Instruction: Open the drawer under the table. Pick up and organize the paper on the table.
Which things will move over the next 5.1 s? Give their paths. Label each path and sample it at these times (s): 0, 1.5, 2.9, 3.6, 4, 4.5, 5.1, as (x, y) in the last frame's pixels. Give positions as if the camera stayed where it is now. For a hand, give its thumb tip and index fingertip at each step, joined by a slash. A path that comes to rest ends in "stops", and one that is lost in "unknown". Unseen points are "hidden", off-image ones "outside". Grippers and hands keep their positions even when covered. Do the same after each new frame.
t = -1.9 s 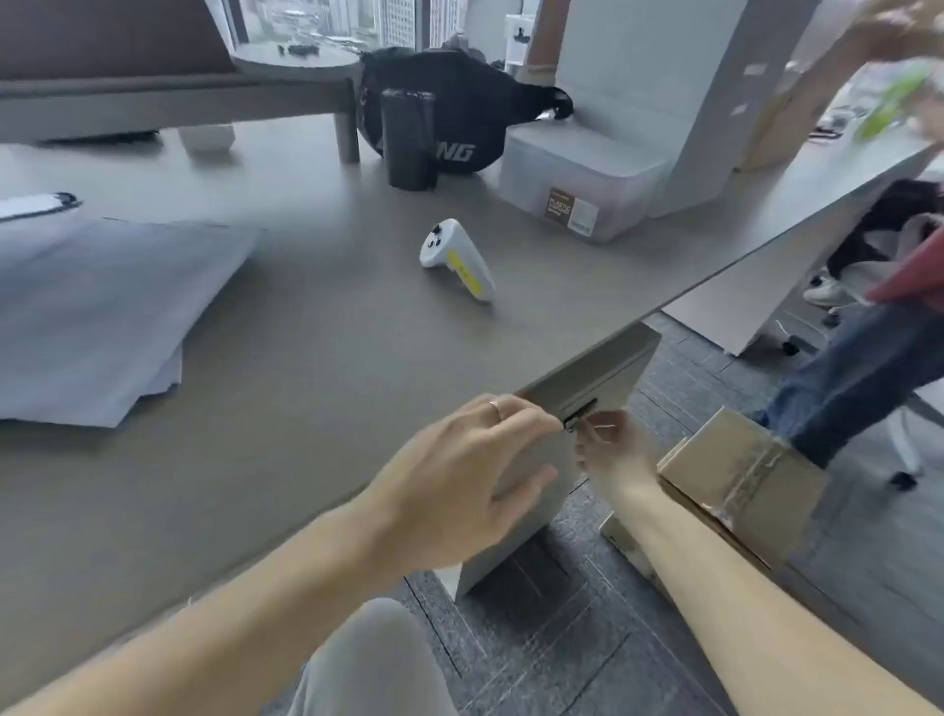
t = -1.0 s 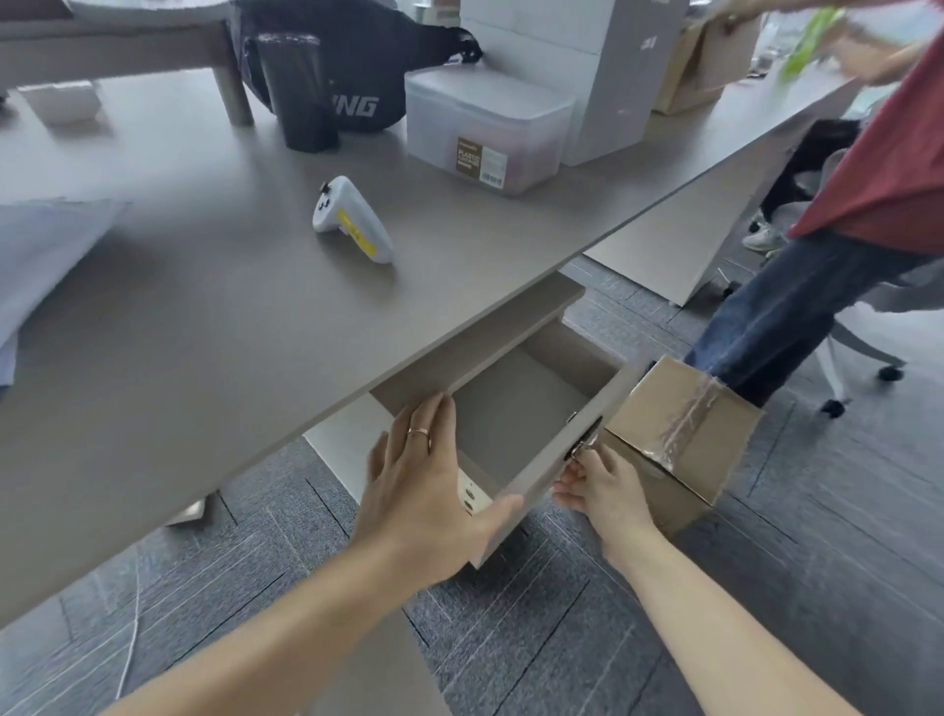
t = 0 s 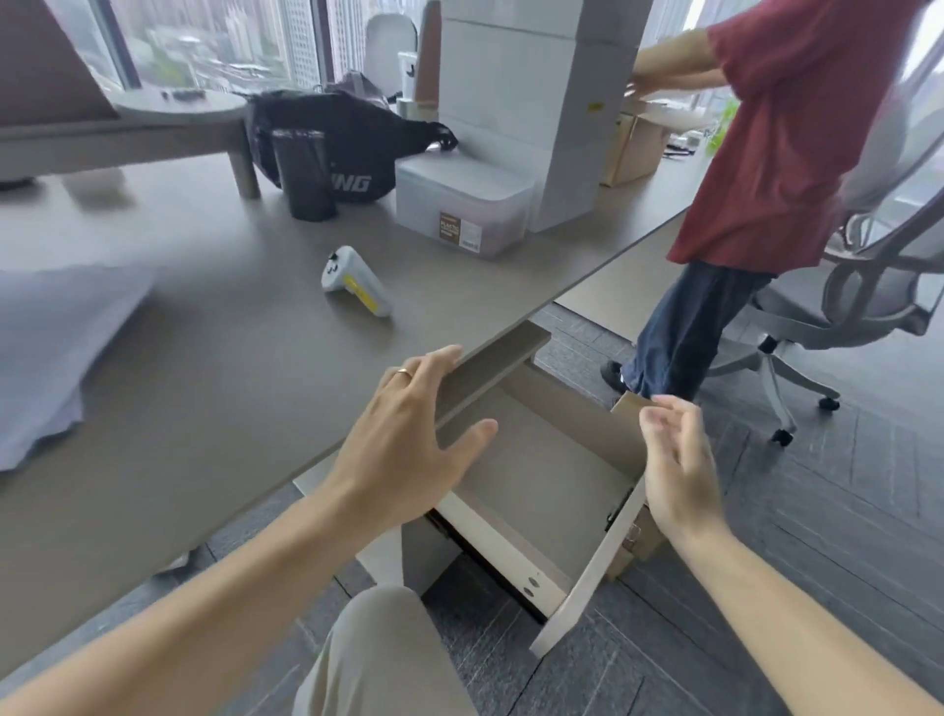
stack of white paper: (53, 343) outside outside outside outside outside outside
left hand: (493, 420)/(460, 341) outside unknown
right hand: (651, 410)/(648, 397) outside outside outside outside outside outside

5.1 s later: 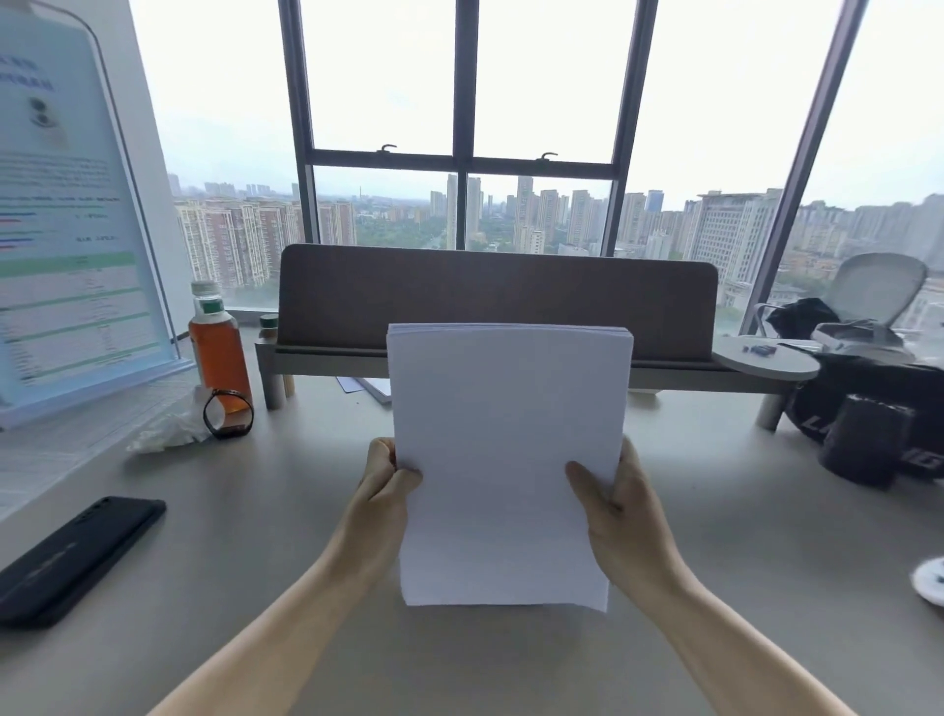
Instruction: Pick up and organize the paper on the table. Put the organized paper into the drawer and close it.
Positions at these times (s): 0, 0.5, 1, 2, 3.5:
stack of white paper: (507, 464) (527, 473) (517, 462) (738, 465) outside
left hand: (420, 483)/(419, 464) (443, 418)/(455, 396) (420, 433)/(424, 408) (599, 407)/(623, 391) outside
right hand: (576, 469)/(572, 437) (554, 415)/(564, 389) (615, 463)/(610, 433) (897, 501)/(863, 463) outside

